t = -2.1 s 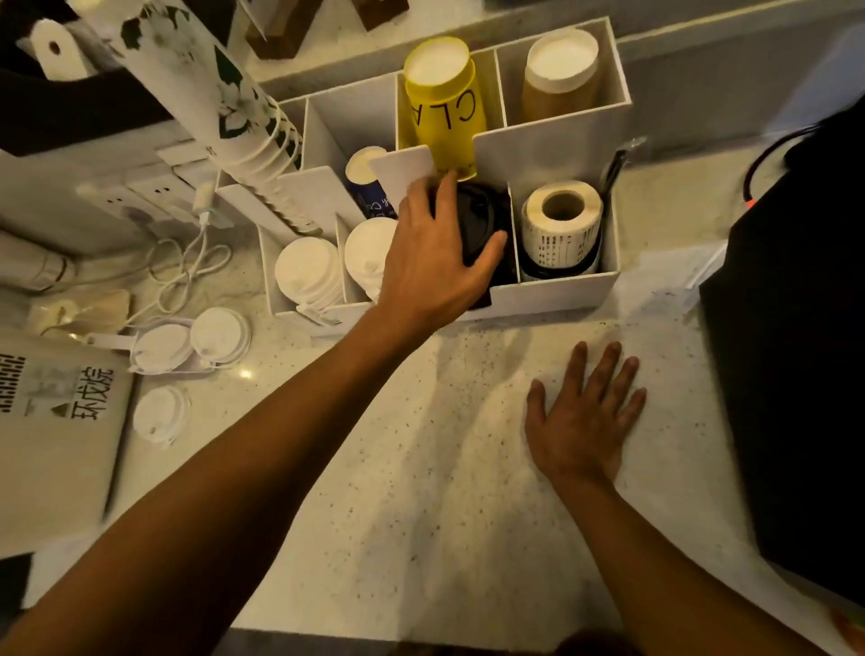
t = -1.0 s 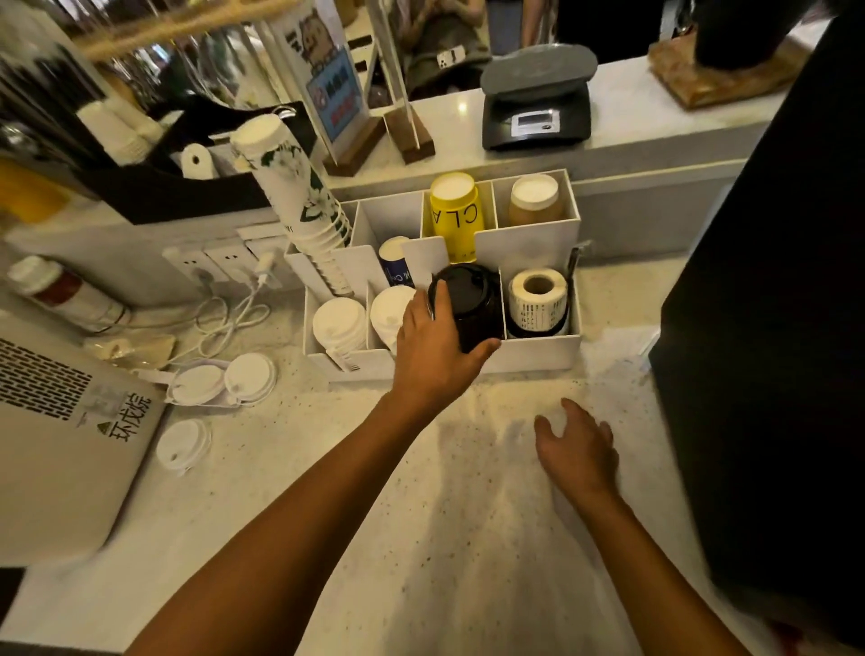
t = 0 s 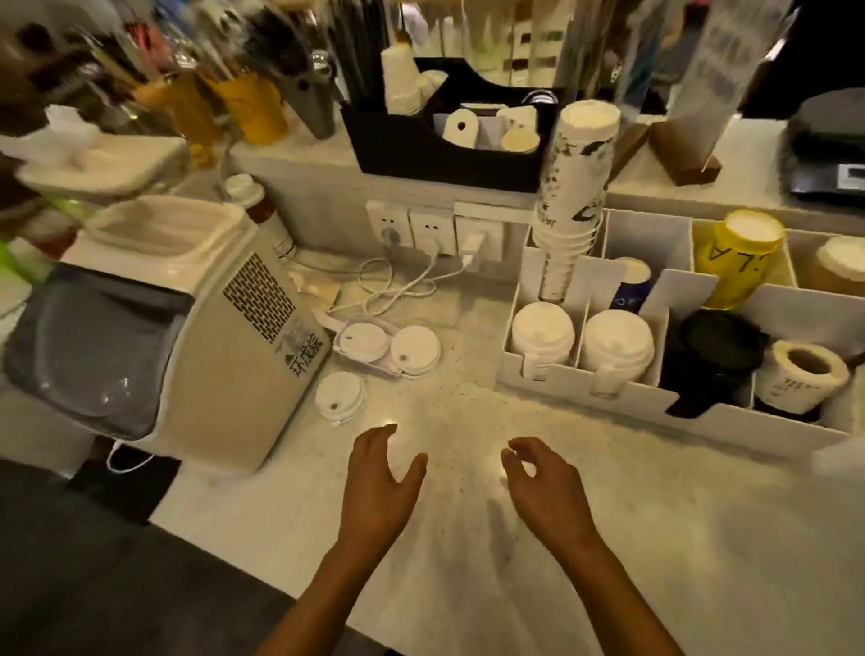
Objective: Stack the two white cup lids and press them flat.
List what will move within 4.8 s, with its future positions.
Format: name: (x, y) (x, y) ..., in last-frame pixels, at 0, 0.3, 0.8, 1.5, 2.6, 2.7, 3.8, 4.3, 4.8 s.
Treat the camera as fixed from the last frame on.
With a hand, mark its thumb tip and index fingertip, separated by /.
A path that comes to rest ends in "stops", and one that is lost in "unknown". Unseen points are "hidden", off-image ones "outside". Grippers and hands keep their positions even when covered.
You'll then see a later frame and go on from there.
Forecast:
white cup lid: (362, 341) (362, 341) (362, 341) (348, 337) (343, 462) (347, 465) (398, 500) (363, 486) (363, 486)
left hand: (425, 456)/(398, 425) (355, 423)/(337, 402) (341, 348)/(347, 359) (331, 356)/(337, 362) (342, 478)/(343, 463) (349, 483)/(351, 468) (404, 517)/(409, 487) (319, 432)/(315, 419) (322, 411)/(310, 389)
right hand: (507, 446)/(509, 436) (407, 416)/(412, 405) (365, 365)/(367, 335) (367, 353)/(365, 324) (363, 484)/(383, 440) (352, 500)/(383, 447) (393, 545)/(452, 488) (353, 437)/(366, 405) (332, 413)/(328, 376)

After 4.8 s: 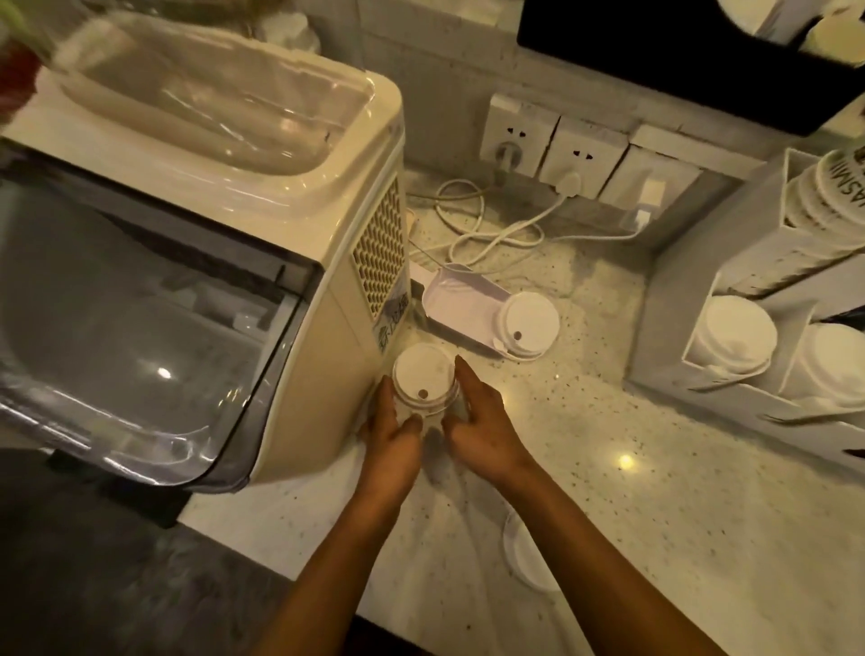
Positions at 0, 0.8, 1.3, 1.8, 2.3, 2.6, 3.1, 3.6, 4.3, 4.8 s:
white cup lid: (423, 375) (432, 480) (467, 593) (468, 546) (517, 584) (552, 567) (558, 549) (553, 542) (560, 530) (563, 525)
left hand: (418, 404)/(393, 367) (402, 468)/(391, 433) (448, 540)/(458, 484) (436, 542)/(435, 502) (483, 556)/(487, 528) (521, 538)/(518, 521) (530, 524)/(522, 517) (529, 518)/(511, 487) (554, 535)/(545, 482) (548, 530)/(544, 477)
right hand: (436, 411)/(430, 361) (488, 479)/(492, 449) (473, 524)/(465, 528) (501, 522)/(495, 521) (477, 621)/(533, 532) (515, 596)/(568, 533) (521, 577)/(575, 530) (517, 581)/(583, 533) (555, 536)/(568, 489) (561, 533)/(574, 489)

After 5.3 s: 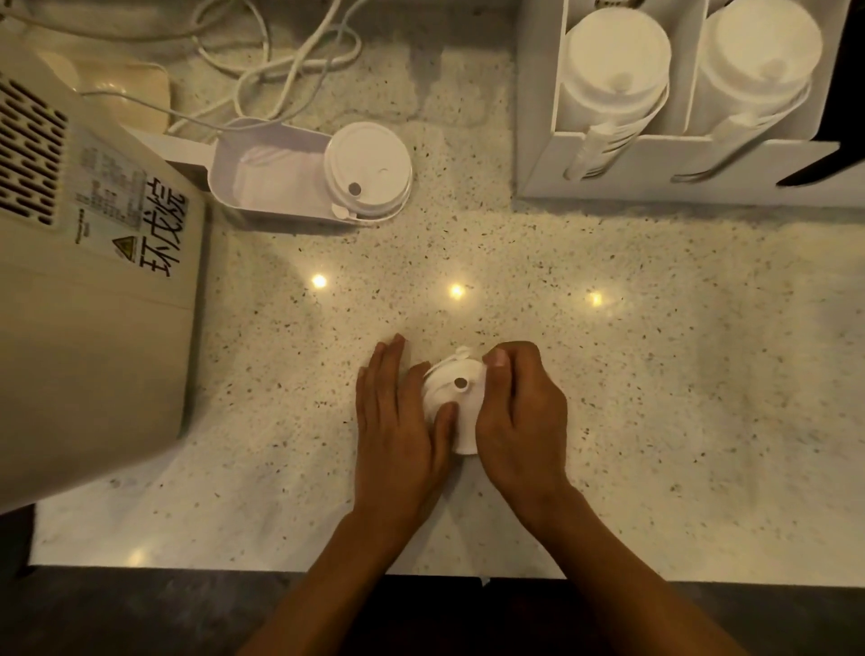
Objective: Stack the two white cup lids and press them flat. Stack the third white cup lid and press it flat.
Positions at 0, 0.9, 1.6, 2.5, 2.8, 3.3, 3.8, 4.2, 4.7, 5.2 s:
white cup lid: (458, 404) (478, 436) (489, 411) (482, 402) (482, 401) (492, 394) stops
white cup lid: (368, 166) (368, 166) (368, 166) (368, 166) (368, 166) (368, 166) (372, 164) (369, 171) (399, 352) (395, 378)
left hand: (450, 397)/(427, 359) (472, 410)/(479, 388) (495, 445)/(478, 385) (473, 419)/(446, 360) (477, 419)/(447, 359) (415, 300)/(370, 256) (380, 219)/(322, 168) (372, 210)/(322, 143) (387, 362)/(369, 311) (371, 401)/(383, 363)
right hand: (501, 353)/(485, 356) (511, 345)/(484, 387) (556, 354)/(510, 391) (531, 363)/(524, 369) (525, 365)/(520, 373) (467, 272)/(467, 257) (397, 178)/(406, 133) (411, 176)/(433, 144) (432, 372)/(441, 358) (413, 422)/(433, 400)

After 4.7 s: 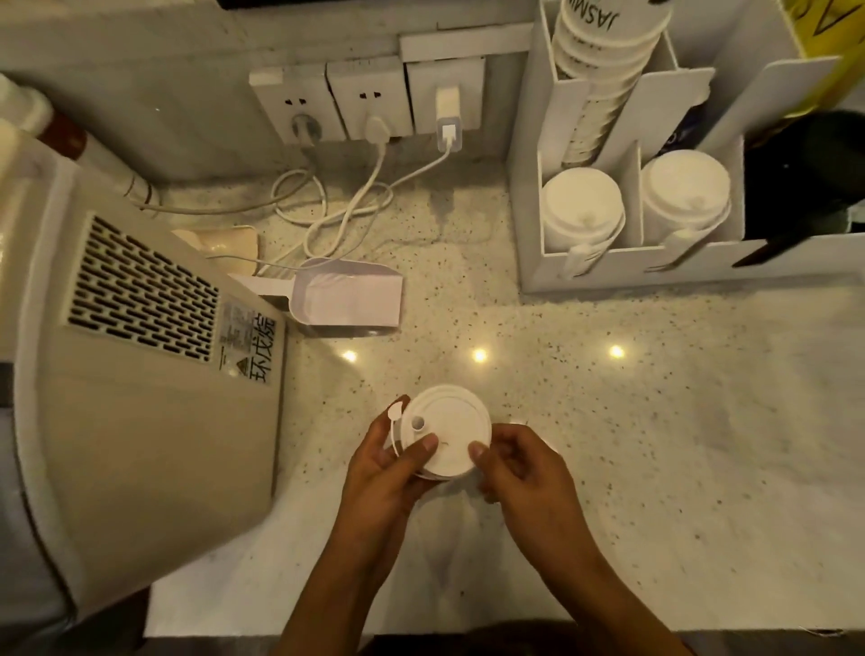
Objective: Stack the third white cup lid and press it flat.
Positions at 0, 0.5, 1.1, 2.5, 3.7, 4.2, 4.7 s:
white cup lid: (445, 430) (444, 452) (473, 504) (520, 470) (519, 470) (522, 459) (528, 459)
left hand: (438, 440)/(418, 398) (427, 471)/(433, 440) (463, 509)/(460, 476) (496, 454)/(477, 443) (481, 402)/(460, 357) (511, 436)/(491, 392) (505, 437)/(491, 401)
right hand: (472, 444)/(478, 432) (462, 486)/(476, 468) (460, 555)/(497, 463) (505, 501)/(548, 444) (532, 390)/(541, 349) (550, 389)/(544, 355) (557, 421)/(548, 395)

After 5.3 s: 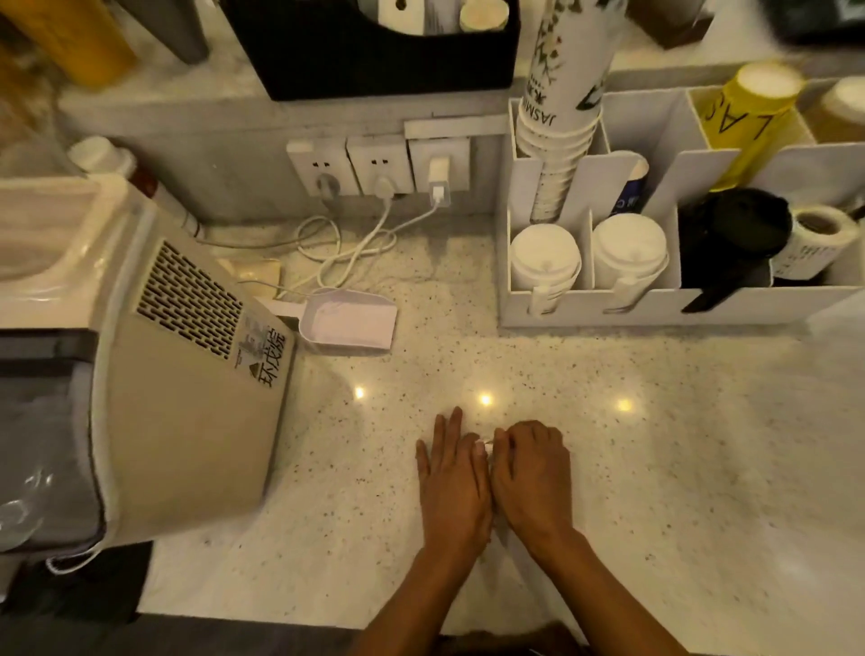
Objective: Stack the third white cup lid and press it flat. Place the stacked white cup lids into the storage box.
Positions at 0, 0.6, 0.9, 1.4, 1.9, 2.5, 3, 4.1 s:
white cup lid: (489, 467) (547, 468) (670, 475) (845, 513) outside outside (846, 413) (742, 403)
left hand: (475, 445)/(468, 415) (555, 411)/(554, 422) (678, 419)/(677, 437) outside/(862, 477) outside outside/(847, 413) (841, 426)/(770, 399) (770, 426)/(696, 390)
right hand: (508, 429)/(502, 452) (583, 394)/(559, 441) (721, 383)/(676, 431) outside/(838, 469) outside outside outside/(826, 387) (778, 396)/(755, 382)

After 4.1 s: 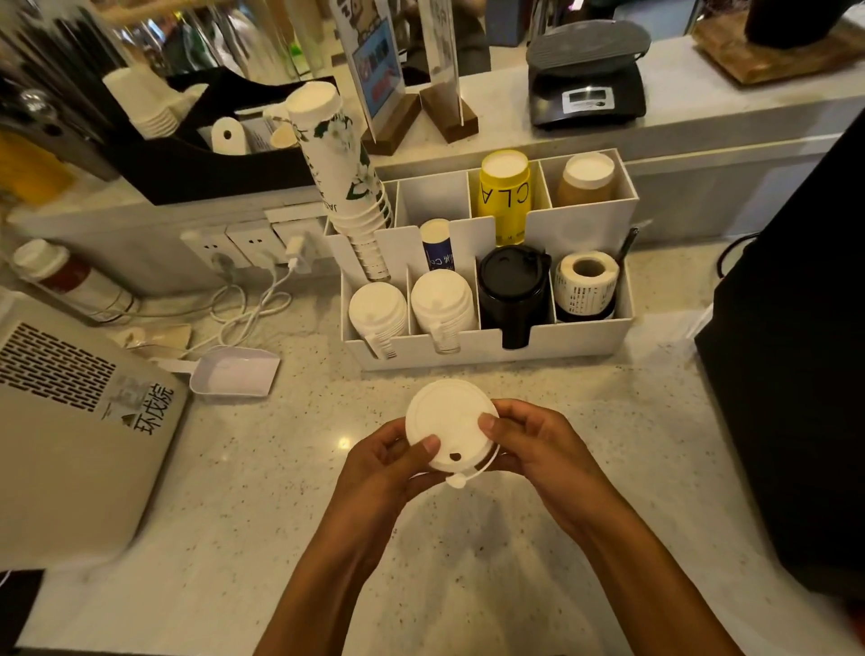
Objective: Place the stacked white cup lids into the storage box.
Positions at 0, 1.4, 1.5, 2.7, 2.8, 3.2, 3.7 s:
white cup lid: (451, 425) (464, 407) (463, 402) (443, 285) stops
left hand: (446, 441)/(432, 416) (497, 443)/(445, 371) (493, 437)/(440, 371) (462, 300)/(421, 261) (460, 301)/(421, 261) (457, 302)/(423, 261) (462, 299)/(428, 256)
right hand: (480, 417)/(469, 406) (473, 376)/(459, 373) (474, 368)/(457, 370) (525, 406)/(563, 382) stops

